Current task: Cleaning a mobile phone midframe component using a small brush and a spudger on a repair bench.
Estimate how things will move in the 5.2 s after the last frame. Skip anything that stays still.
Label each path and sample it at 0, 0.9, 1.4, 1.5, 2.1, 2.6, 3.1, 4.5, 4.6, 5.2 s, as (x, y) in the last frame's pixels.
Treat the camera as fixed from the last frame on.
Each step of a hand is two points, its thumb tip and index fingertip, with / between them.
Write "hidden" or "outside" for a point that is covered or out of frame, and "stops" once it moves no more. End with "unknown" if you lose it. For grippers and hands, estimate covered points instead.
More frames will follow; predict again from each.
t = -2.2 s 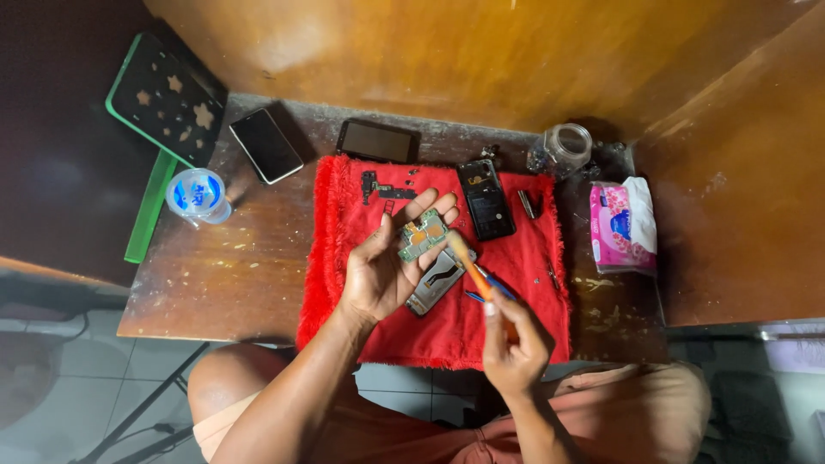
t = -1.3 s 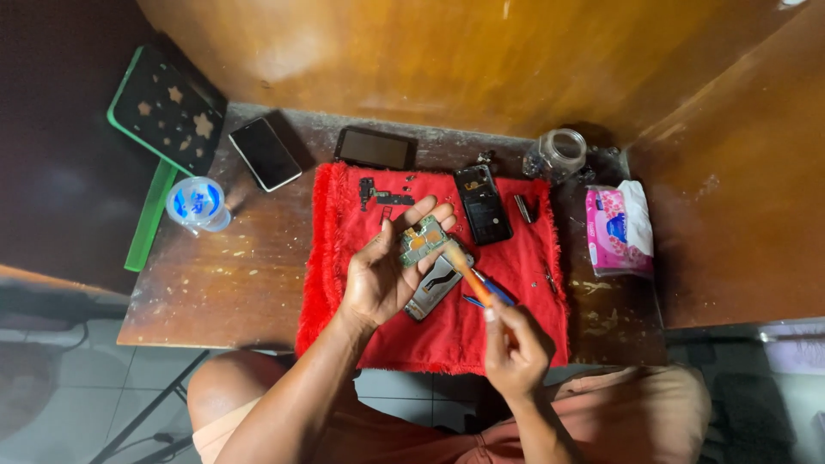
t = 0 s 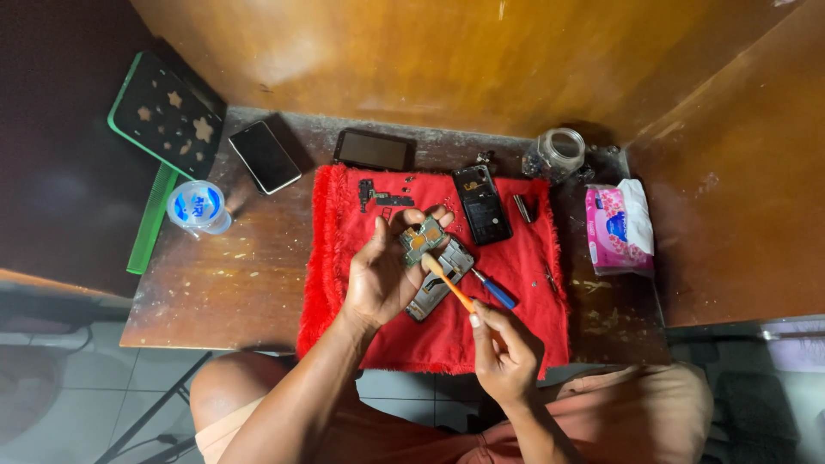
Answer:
orange toothbrush: (456, 291) (445, 299) (441, 299) (440, 302) (456, 302) (456, 299) (457, 296) (448, 294) stops
green phone motherboard with copper patches: (421, 240) (424, 241) (425, 244) (424, 245) (428, 250) (432, 249) (428, 250) (429, 253) (431, 254) (423, 247)
left hand: (379, 218)/(422, 221) (327, 221)/(429, 212) (327, 220)/(430, 210) (326, 220)/(428, 211) (328, 223)/(431, 208) (329, 221)/(432, 206) (326, 222)/(430, 206) (329, 226)/(449, 212) (332, 224)/(452, 214) (324, 220)/(444, 207)
right hand: (476, 321)/(474, 311) (464, 322)/(459, 315) (461, 326)/(455, 314) (461, 326)/(456, 314) (467, 326)/(467, 317) (469, 319)/(467, 313) (471, 318)/(469, 311) (460, 316)/(460, 303) stops

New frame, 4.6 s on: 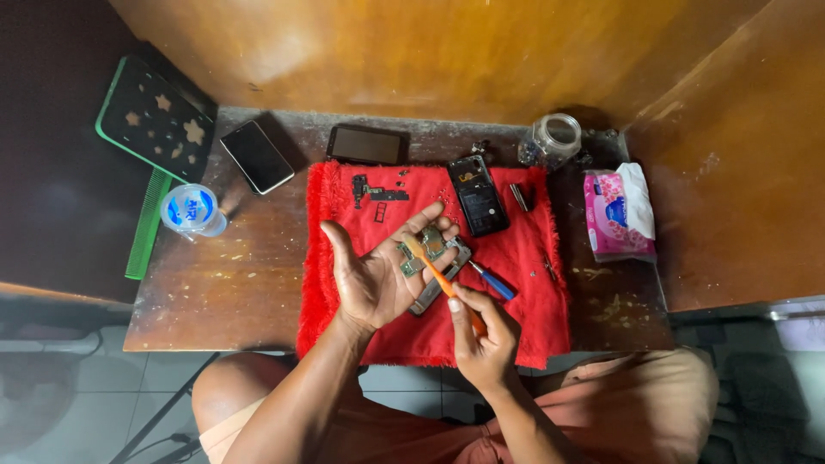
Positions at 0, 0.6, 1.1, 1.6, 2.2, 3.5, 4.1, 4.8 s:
orange toothbrush: (443, 282) (442, 286) (446, 291) (449, 294) (474, 268) (484, 268) (475, 274) (469, 278)
left hand: (320, 224)/(442, 208) (311, 220)/(433, 202) (318, 221)/(438, 202) (319, 218)/(434, 200) (333, 213)/(441, 205) (331, 212)/(433, 202) (388, 226)/(426, 198) (389, 224)/(427, 199)
right hand: (455, 305)/(455, 290) (455, 311)/(455, 296) (461, 316)/(461, 299) (464, 317)/(463, 303) (484, 292)/(488, 277) (497, 289)/(498, 278) (486, 295)/(488, 282) (483, 301)/(485, 291)

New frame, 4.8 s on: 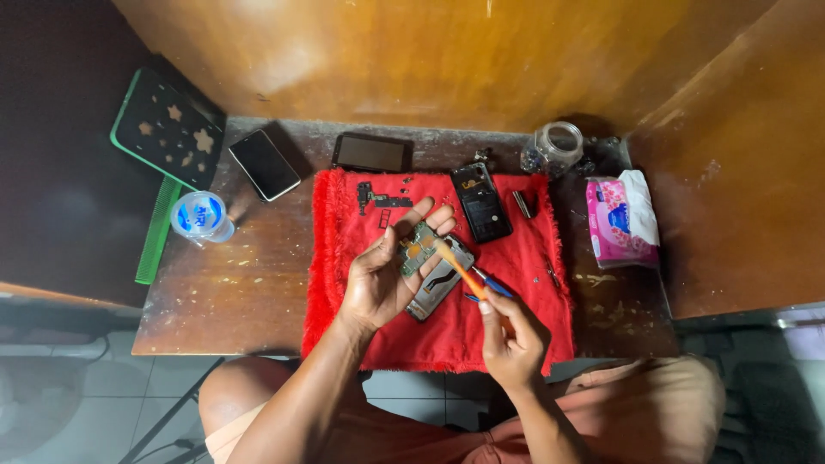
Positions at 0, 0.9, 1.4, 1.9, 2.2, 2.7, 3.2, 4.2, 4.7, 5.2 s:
orange toothbrush: (472, 284) (444, 301) (445, 305) (457, 295) (464, 296) (525, 269) (521, 275) (510, 290) (504, 271) (474, 267)
green phone motherboard with copper patches: (418, 247) (415, 244) (415, 244) (419, 245) (422, 248) (412, 247) (396, 252) (405, 254) (418, 303) (413, 295)
left hand: (392, 230)/(430, 205) (352, 216)/(431, 204) (336, 217)/(431, 205) (377, 226)/(431, 202) (398, 236)/(433, 206) (423, 257)/(423, 210) (409, 260)/(404, 234) (429, 258)/(418, 259) (442, 303)/(431, 301) (435, 296)/(429, 294)
right hand: (486, 307)/(488, 297) (460, 323)/(459, 313) (459, 326)/(455, 317) (474, 315)/(471, 304) (479, 316)/(477, 303) (530, 289)/(533, 280) (521, 289)/(527, 282) (506, 293)/(509, 295) (508, 284)/(511, 283) (484, 275)/(484, 274)

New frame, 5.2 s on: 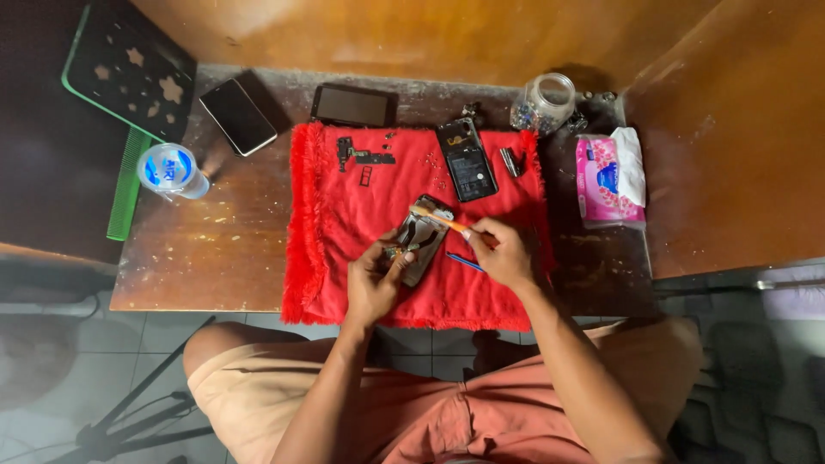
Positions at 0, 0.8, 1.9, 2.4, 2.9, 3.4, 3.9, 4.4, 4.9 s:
orange toothbrush: (455, 226) (472, 238) (499, 231) stops
green phone motherboard with copper patches: (392, 253) (395, 248) (448, 210) (481, 208) (492, 212) (446, 175) (417, 181) (425, 182) (440, 170)
silver phone midframe with black flex cables: (419, 238) (419, 241) (423, 261) (426, 233) (419, 244) (413, 218) (402, 224) (401, 222) (386, 219)
left hand: (414, 254)/(408, 253) (415, 252)/(406, 243) (475, 218)/(455, 227) (443, 273)/(401, 215) (431, 256)/(406, 226) (423, 212)/(418, 201) (415, 212)/(411, 208) (413, 210)/(410, 209) (390, 202)/(387, 203)
right hand: (467, 235)/(467, 234) (486, 248)/(486, 248) (462, 223)/(464, 215) (497, 217)/(500, 213) (504, 218)/(512, 214) (459, 179)/(469, 165) (431, 181)/(437, 166) (441, 184)/(448, 171) (454, 175)/(460, 162)

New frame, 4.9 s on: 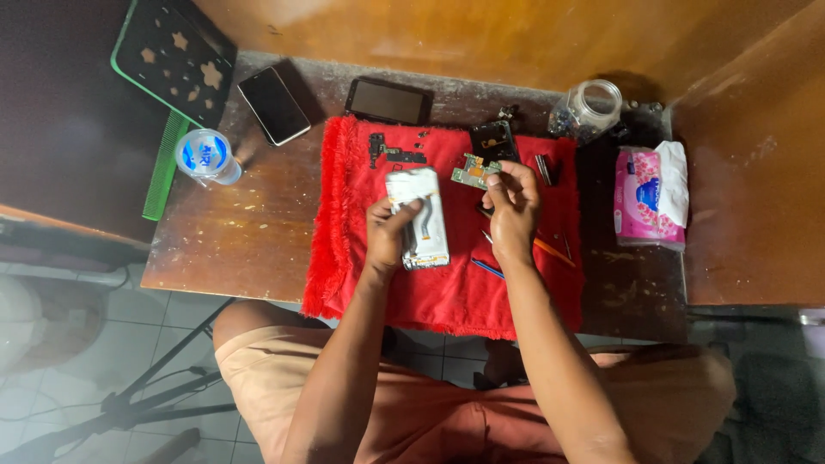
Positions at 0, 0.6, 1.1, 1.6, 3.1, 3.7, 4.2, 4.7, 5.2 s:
orange toothbrush: (541, 245) (541, 245) (541, 245) (541, 245) (526, 227) (516, 227) (456, 240) (458, 235) (450, 237)
green phone motherboard with copper patches: (476, 171) (440, 184) stops
silver phone midframe with black flex cables: (418, 218) (385, 229) (373, 217) (412, 274) (423, 266) stops
small green circuit board: (392, 151) (392, 151) (392, 151) (392, 151) (385, 152) (396, 160) (423, 210) stops
left hand: (423, 202)/(420, 202) (384, 222)/(367, 211) (360, 232)/(367, 214) (404, 269)/(405, 236) (388, 154)/(388, 148) (372, 158)/(378, 158) (411, 207)/(416, 213) stops
right hand: (491, 178)/(498, 165) (445, 172)/(448, 156) (440, 205)/(437, 195) (430, 222)/(424, 216) (543, 240)/(545, 235) (526, 242)/(528, 234) (469, 255)/(470, 245) (474, 256)/(472, 249) (466, 256)/(464, 252)

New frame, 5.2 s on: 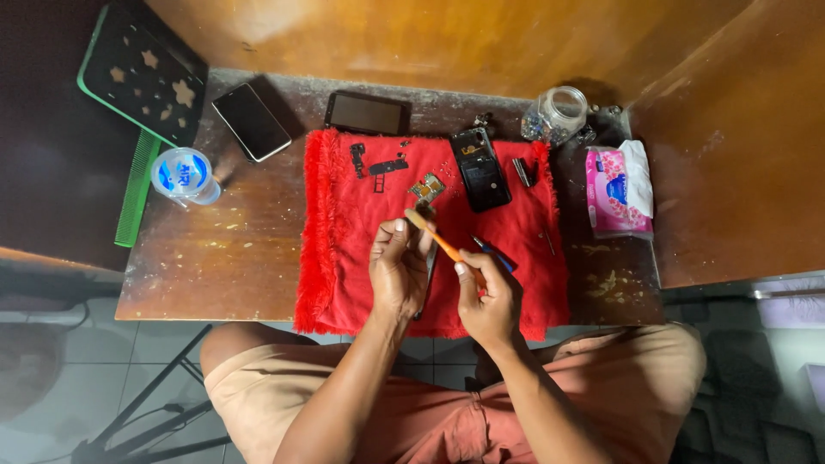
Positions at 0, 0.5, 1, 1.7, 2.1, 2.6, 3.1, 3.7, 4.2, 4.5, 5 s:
orange toothbrush: (445, 245) (453, 243) (468, 238) (462, 245) (469, 238) (473, 241) (477, 243) (480, 238) (471, 243) (480, 241) (497, 209)
small green circuit board: (415, 219) (424, 217) (438, 212) (435, 212) (438, 210) (441, 215) (437, 212) (438, 212) (437, 213) (436, 212) (462, 224)
left hand: (403, 223)/(405, 227) (408, 225)/(407, 229) (427, 222)/(417, 199) (426, 223)/(417, 195) (428, 221)/(422, 191) (433, 227)/(426, 196) (426, 221)/(418, 199) (428, 220)/(419, 200) (425, 219)/(417, 199) (425, 218)/(416, 198) (447, 227)/(443, 205)
right hand: (458, 263)/(456, 258) (471, 262)/(469, 256) (479, 258)/(478, 249) (474, 260)/(473, 254) (482, 258)/(480, 252) (486, 262)/(486, 254) (486, 258)/(485, 250) (493, 256)/(488, 248) (484, 260)/(482, 253) (492, 257)/(488, 250) (463, 227)/(467, 220)

